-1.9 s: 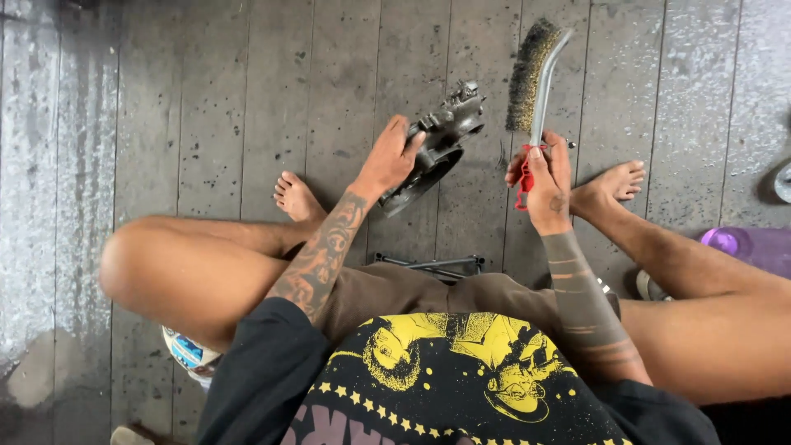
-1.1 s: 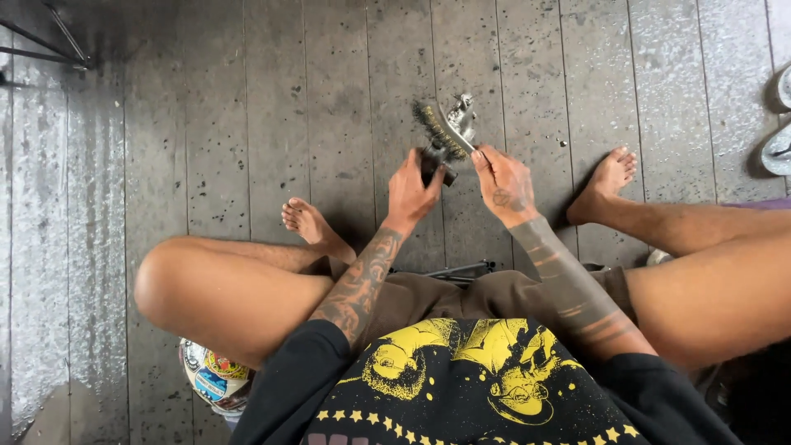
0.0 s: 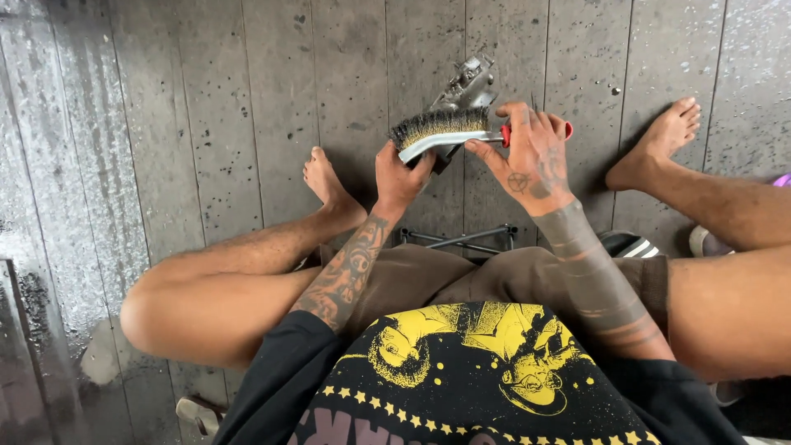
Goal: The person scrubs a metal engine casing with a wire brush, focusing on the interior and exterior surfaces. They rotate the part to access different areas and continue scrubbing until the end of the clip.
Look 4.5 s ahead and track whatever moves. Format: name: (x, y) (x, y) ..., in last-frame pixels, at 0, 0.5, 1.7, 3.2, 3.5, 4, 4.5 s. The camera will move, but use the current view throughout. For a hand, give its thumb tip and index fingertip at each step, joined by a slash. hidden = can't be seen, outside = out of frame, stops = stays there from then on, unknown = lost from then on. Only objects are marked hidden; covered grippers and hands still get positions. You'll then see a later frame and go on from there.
dark metal engine casing: (449, 111) (448, 124) (467, 128) (456, 138) (454, 133) (448, 124) (452, 134)
wire brush with red handle: (480, 133) (545, 104) (541, 116) (514, 138) (502, 133) (549, 111) (519, 131)
left hand: (429, 145)/(419, 155) (432, 150)/(417, 146) (453, 147)/(438, 144) (426, 148)/(412, 143) (424, 147)/(412, 144) (412, 138)/(412, 138) (408, 137)/(406, 149)
right hand: (467, 143)/(500, 114) (531, 111)/(566, 90) (525, 128)/(563, 115) (515, 138)/(543, 118) (506, 135)/(532, 113) (536, 127)/(564, 103) (513, 141)/(535, 114)

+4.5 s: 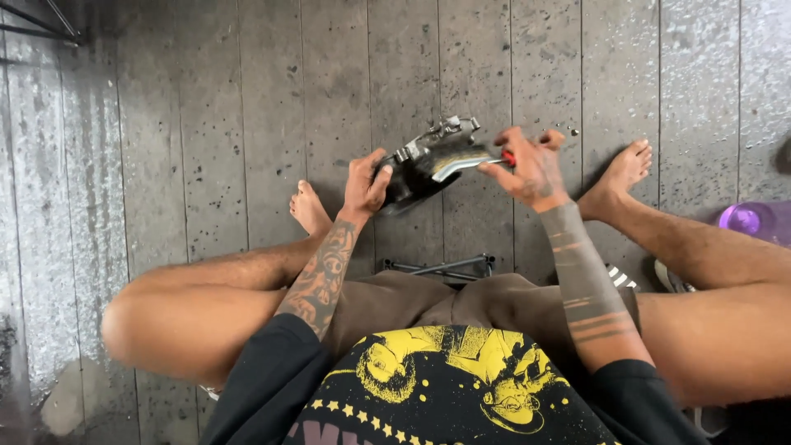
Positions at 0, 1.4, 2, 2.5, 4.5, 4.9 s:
dark metal engine casing: (426, 161) (467, 135) (458, 133) (462, 136) (440, 150) (430, 145)
wire brush with red handle: (487, 158) (492, 122) (489, 117) (490, 123) (463, 153) (491, 144)
left hand: (386, 163)/(385, 175) (449, 158)/(439, 150) (439, 155)/(432, 147) (441, 154)/(432, 141) (406, 153)/(405, 140) unknown
right hand: (482, 167)/(501, 144) (502, 127)/(519, 137) (488, 129)/(505, 137) (496, 133)/(504, 141) (479, 160)/(471, 147) (498, 158)/(497, 140)

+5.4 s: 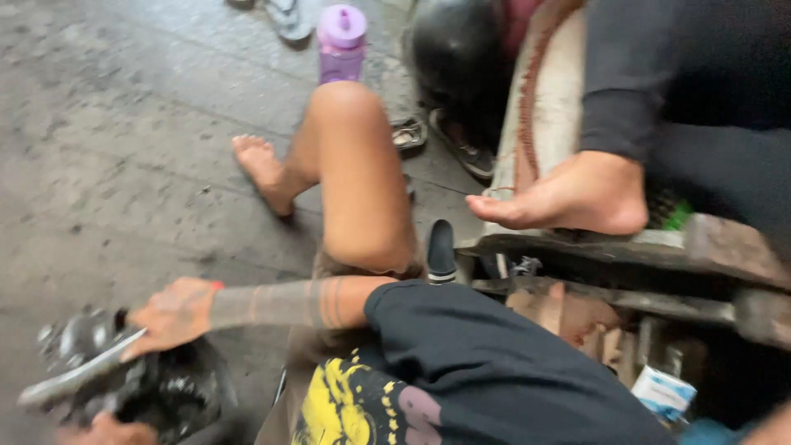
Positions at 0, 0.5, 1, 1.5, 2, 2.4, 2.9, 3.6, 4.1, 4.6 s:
dark metal engine casing: (130, 381) (130, 401) (121, 399) (127, 376) (152, 360) (177, 374) (131, 364) (114, 383) (113, 370) (167, 358)
wire brush with red handle: (124, 349) (129, 365) (130, 364) (136, 363) (151, 326) (128, 346) (111, 375) (129, 358) (147, 365) (157, 285)
left hand: (140, 404)/(130, 402) (106, 437)/(81, 430) (119, 409)/(78, 406) (153, 375)/(136, 372) (163, 378)/(156, 374) (165, 388)/(158, 399) (146, 395)/(127, 387) (136, 408)/(129, 411) (154, 400)/(144, 395) (225, 373)/(204, 374)
right hand: (123, 361)/(148, 330) (142, 373)/(165, 340) (134, 376)/(178, 335) (143, 366)/(156, 325) (164, 328)/(192, 303) (131, 343)/(175, 330) (112, 387)/(137, 351) (136, 373)/(180, 339) (153, 378)/(189, 334) (146, 290)/(175, 291)

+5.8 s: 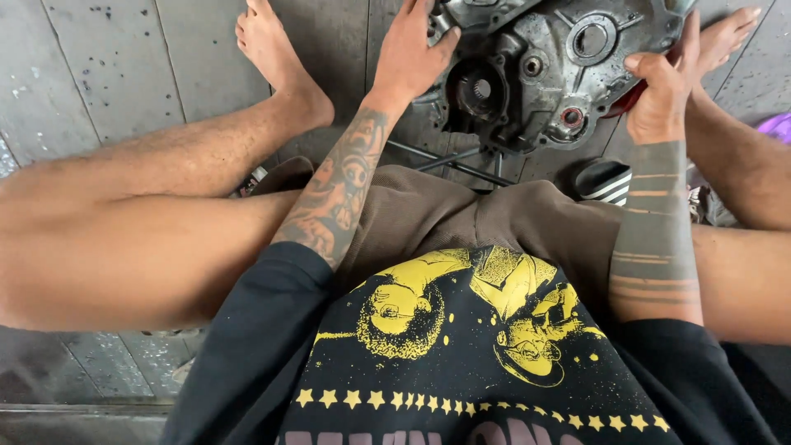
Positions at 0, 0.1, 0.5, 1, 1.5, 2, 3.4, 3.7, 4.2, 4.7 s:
dark metal engine casing: (554, 68) (552, 66) (535, 70) (515, 70) (484, 68) (484, 74) (533, 57) (501, 84) (472, 132) (460, 69)
wire brush with red handle: (643, 84) (643, 81) outside (628, 15) (585, 26) (581, 41) outside (578, 3) (530, 29) (550, 3)
left hand: (457, 31)/outside (455, 36)/outside (453, 79)/(436, 44) (452, 87)/(435, 52) (427, 65)/(411, 41) (430, 78)/(423, 41) outside outside (579, 39)/outside outside
right hand: (632, 66)/outside (631, 65)/outside (632, 36)/outside (612, 45)/(634, 22) (581, 35)/(600, 27) (578, 57)/(588, 51) (615, 25)/outside (514, 86)/(578, 44) (511, 77)/(538, 43) (548, 30)/outside

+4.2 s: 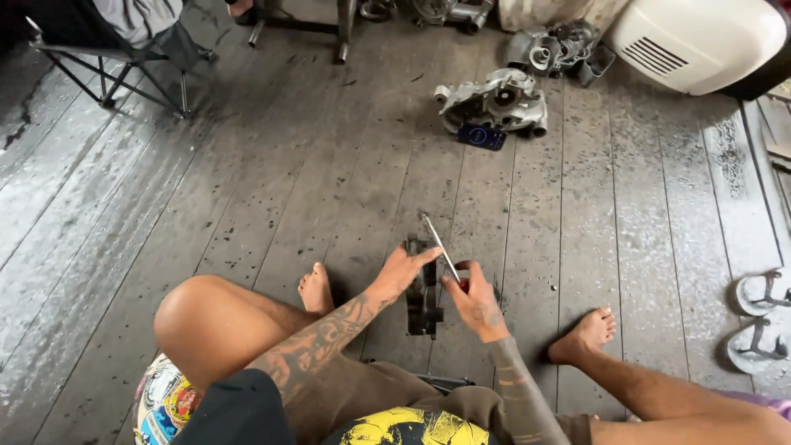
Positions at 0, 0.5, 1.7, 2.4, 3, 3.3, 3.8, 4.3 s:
dark metal engine casing: (423, 289) (421, 278) (404, 273) (408, 277) (404, 274) (406, 275) (399, 266) (398, 267)
wire brush with red handle: (449, 262) (463, 264) (439, 257) (439, 263) (447, 259) (453, 259) (433, 270) (440, 263)
left hand: (448, 242)/(421, 244) (430, 233)/(410, 233) (381, 241)/(380, 233) (372, 239)/(380, 232) (381, 237)/(389, 249) (395, 239)/(381, 261) (396, 236)/(376, 252) (398, 237)/(376, 254)
right hand: (442, 277)/(456, 272) (461, 270)/(472, 261) (444, 258)/(440, 257) (444, 264)/(437, 255) (451, 260)/(448, 255) (457, 261)/(455, 256) (434, 272)/(433, 262) (439, 268)/(438, 259)

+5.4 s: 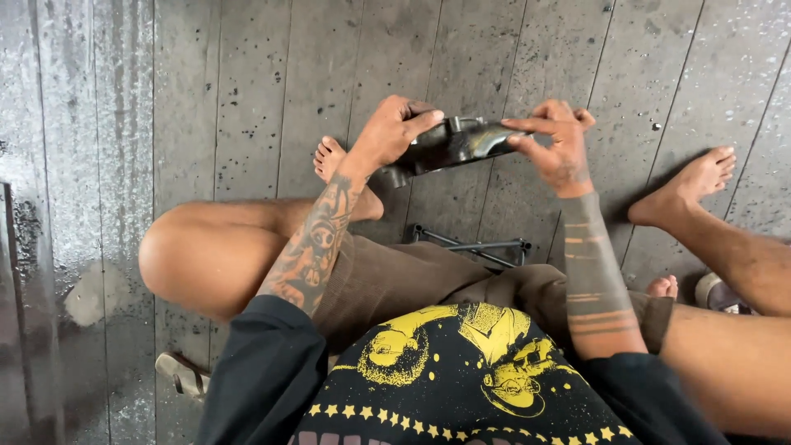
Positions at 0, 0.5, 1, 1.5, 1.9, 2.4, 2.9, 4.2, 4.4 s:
dark metal engine casing: (445, 146) (446, 140) (447, 140) (455, 145) (463, 152) (476, 145) (473, 136) (484, 123) (483, 123)
wire brush with red handle: (513, 135) (521, 130) (487, 153) (561, 124) (502, 162) (508, 162) (502, 195) (523, 157) (529, 154)
left hand: (433, 113)/(437, 122) (435, 99)/(442, 101) (444, 100)/(414, 125) (421, 100)/(416, 123) (441, 110)/(423, 107) (453, 103)/(440, 99) (461, 92)/(434, 93) (457, 86)/(460, 69) (455, 75)/(453, 87)
right hand: (503, 141)/(502, 125) (498, 152)/(502, 133) (467, 173)/(474, 142) (573, 128)/(578, 129) (498, 179)/(506, 134) (506, 168)/(509, 126) (499, 195)/(512, 154) (481, 183)/(530, 146) (482, 174)/(539, 143)

